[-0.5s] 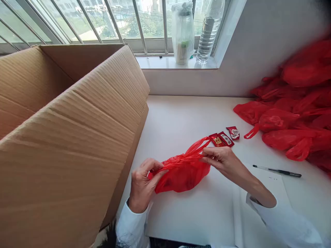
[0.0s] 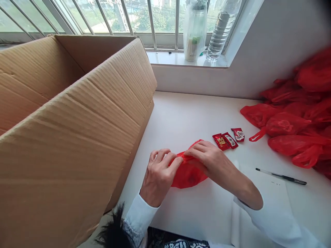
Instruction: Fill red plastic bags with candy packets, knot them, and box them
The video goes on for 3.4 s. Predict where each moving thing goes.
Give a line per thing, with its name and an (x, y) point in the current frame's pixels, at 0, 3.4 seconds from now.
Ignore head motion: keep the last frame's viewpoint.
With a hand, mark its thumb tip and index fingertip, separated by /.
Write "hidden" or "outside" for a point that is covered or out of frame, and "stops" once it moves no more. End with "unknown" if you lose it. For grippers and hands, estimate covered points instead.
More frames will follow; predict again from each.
red plastic bag of candy: (187, 171) (194, 187)
right hand: (192, 159)/(185, 159) (199, 184)/(199, 190)

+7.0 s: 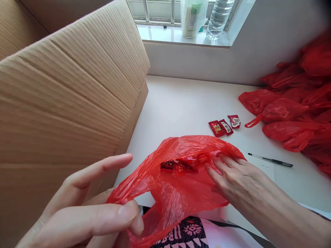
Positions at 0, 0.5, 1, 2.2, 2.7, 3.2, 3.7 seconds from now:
red plastic bag of candy: (184, 176) (183, 174) (181, 174) (205, 202) (191, 181) (184, 181) (170, 173)
right hand: (223, 184)/(209, 172) (197, 174)/(181, 163) (218, 158)/(199, 150) (215, 174)/(194, 164) (223, 213)/(218, 222) (186, 150)/(176, 154) (215, 141)/(208, 144)

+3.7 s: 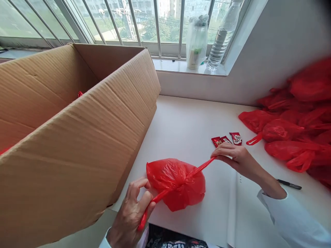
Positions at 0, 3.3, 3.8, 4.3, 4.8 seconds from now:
red plastic bag of candy: (254, 121) (216, 123) (182, 164) (183, 161) (185, 171)
left hand: (149, 200)/(154, 204) (153, 180)/(157, 177) (176, 176)/(183, 169) (159, 162)/(161, 164) (176, 186)/(187, 190)
right hand: (218, 155)/(212, 157) (232, 116)/(223, 120) (202, 150)/(199, 147) (209, 162)/(211, 165) (200, 179)/(194, 180)

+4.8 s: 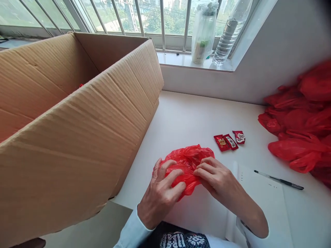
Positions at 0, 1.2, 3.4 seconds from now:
red plastic bag of candy: (186, 167) (200, 170) (197, 167)
left hand: (177, 182)/(187, 186) (158, 179)/(169, 165) (193, 169)/(191, 163)
right hand: (201, 176)/(195, 177) (248, 158)/(240, 152) (218, 170)/(213, 169)

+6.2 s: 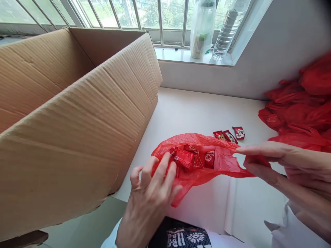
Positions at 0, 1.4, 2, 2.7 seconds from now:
red plastic bag of candy: (194, 162) (192, 174) (181, 167) (179, 167)
left hand: (170, 188)/(172, 170) (190, 162)/(200, 159) (188, 164)/(195, 163) (178, 166)/(175, 168)
right hand: (250, 170)/(242, 155) (202, 178)/(179, 165) (211, 193)/(204, 201) (188, 145)/(182, 149)

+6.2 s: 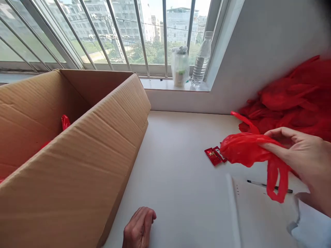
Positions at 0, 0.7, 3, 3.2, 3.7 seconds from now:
red plastic bag of candy: (248, 149) (182, 175) (189, 181) (201, 189) (198, 192)
left hand: (150, 213)/(155, 225) (185, 185)/(184, 171) (221, 218)/(224, 211) (190, 204)/(184, 206) (171, 201)/(180, 195)
right hand: (254, 144)/(261, 140) (193, 175)/(187, 167) (204, 208)/(194, 194) (211, 207)/(200, 178) (207, 189)/(194, 184)

